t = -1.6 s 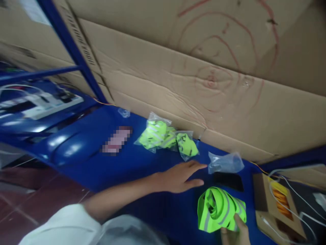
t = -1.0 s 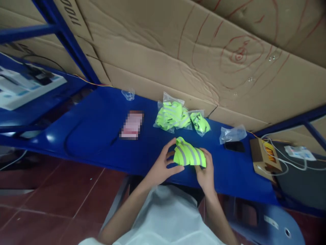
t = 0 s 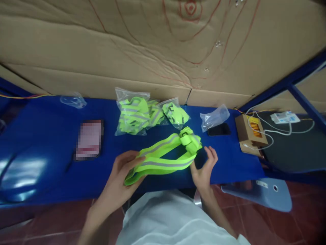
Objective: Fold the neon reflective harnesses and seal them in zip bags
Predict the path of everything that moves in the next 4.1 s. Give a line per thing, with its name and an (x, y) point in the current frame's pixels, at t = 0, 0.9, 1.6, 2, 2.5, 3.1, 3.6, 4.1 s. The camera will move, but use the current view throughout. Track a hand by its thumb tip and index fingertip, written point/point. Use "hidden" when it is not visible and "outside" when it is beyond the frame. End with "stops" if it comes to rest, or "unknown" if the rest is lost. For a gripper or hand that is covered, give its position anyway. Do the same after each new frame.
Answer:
neon reflective harness with black buckle: (166, 155) (162, 156) (154, 159) (145, 165) (148, 170) (146, 175) (144, 177) (144, 167)
left hand: (142, 169)/(143, 158) (140, 170)/(144, 164) (156, 167)/(161, 154) (172, 169)/(176, 154) (168, 176)/(174, 162) (196, 171)/(201, 162) (196, 158)/(202, 153) (188, 153)/(195, 149)
right hand: (193, 157)/(205, 146) (205, 145)/(208, 138) (209, 146)/(214, 137) (177, 163)/(174, 148) (212, 155)/(212, 144) (206, 160)/(212, 152) (199, 162)/(202, 150) (195, 156)/(198, 144)

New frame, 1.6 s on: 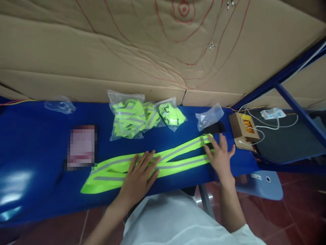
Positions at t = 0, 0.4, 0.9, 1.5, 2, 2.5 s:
neon reflective harness with black buckle: (153, 163) (144, 171) (147, 176) (145, 181) (144, 183) (143, 173)
left hand: (155, 172)/(160, 158) (172, 172)/(174, 156) (168, 180)/(173, 165) (196, 172)/(200, 163) (194, 159)/(200, 154) (186, 155)/(192, 150)
right hand: (206, 146)/(210, 137) (176, 166)/(172, 152) (210, 156)/(209, 144) (204, 161)/(209, 152) (198, 163)/(200, 151) (193, 157)/(196, 146)

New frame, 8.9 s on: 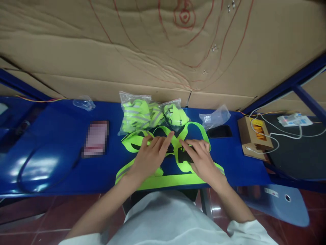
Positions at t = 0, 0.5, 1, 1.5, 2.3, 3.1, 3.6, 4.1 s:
neon reflective harness with black buckle: (172, 155) (175, 158) (171, 168) (173, 212) hidden (165, 141) (169, 133) (171, 139)
left hand: (163, 148)/(176, 134) (173, 154)/(182, 135) (168, 155)/(157, 134) (179, 189)/(174, 176) unknown
right hand: (195, 156)/(179, 143) (191, 154)/(180, 139) (172, 173)/(184, 128) (193, 212)/(192, 133) unknown

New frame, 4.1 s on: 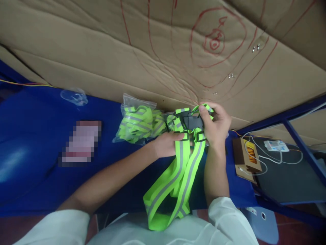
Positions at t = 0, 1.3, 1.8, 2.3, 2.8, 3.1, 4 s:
neon reflective harness with black buckle: (181, 162) (164, 155) (165, 154) (182, 141) (174, 139) (176, 137) (186, 139)
left hand: (189, 135)/(199, 139) (179, 103)/(189, 128) (183, 123)/(187, 125) (187, 119)/(195, 120) (184, 113)/(189, 108) (188, 119)/(191, 105) (185, 119)/(202, 130)
right hand: (201, 107)/(201, 105) (187, 128)/(170, 110) (189, 122)/(193, 98) (194, 115)/(199, 99) (194, 132)/(180, 116) (194, 120)/(197, 98) (199, 118)/(203, 107)

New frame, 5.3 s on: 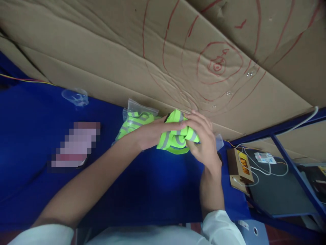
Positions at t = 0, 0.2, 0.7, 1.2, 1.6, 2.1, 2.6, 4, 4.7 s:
neon reflective harness with black buckle: (177, 133) (177, 130) (186, 126) (184, 132) (193, 141) (193, 132) (185, 138) (202, 124) (182, 129)
right hand: (186, 138)/(181, 124) (201, 137)/(199, 110) (197, 122)/(195, 111) (191, 130)/(189, 119) (199, 132)/(200, 119) (203, 124)/(210, 115) (196, 142)/(184, 137) (197, 124)/(205, 119) (190, 130)/(196, 117)

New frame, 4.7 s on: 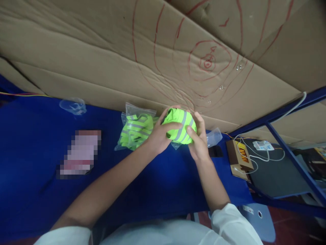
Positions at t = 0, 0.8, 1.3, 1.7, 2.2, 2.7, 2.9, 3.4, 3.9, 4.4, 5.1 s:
neon reflective harness with black buckle: (180, 126) (226, 177) (234, 174) (205, 172) (201, 173) (195, 176) (194, 175) (195, 162) (196, 165) (192, 166) (192, 164)
clear plastic zip bag: (213, 137) (213, 137) (207, 152) (170, 164) (171, 164) (164, 163) (164, 164) (168, 154) (171, 157) (167, 157) (166, 156)
left hand: (184, 125)/(182, 109) (232, 170)/(230, 144) (199, 159)/(211, 140) (180, 183)/(192, 153) (189, 180)/(196, 158) (181, 184)/(198, 166) (183, 183)/(200, 167) (185, 177)/(197, 151) (187, 175)/(202, 157) (184, 172)/(201, 154) (189, 172)/(190, 153)
right hand: (187, 126)/(192, 113) (229, 174)/(227, 167) (238, 171)/(236, 167) (204, 171)/(206, 167) (202, 171)/(203, 166) (195, 175)/(197, 171) (193, 173)/(196, 168) (199, 157)/(201, 156) (195, 162)/(196, 163) (197, 163)/(194, 157) (197, 159)/(198, 157)

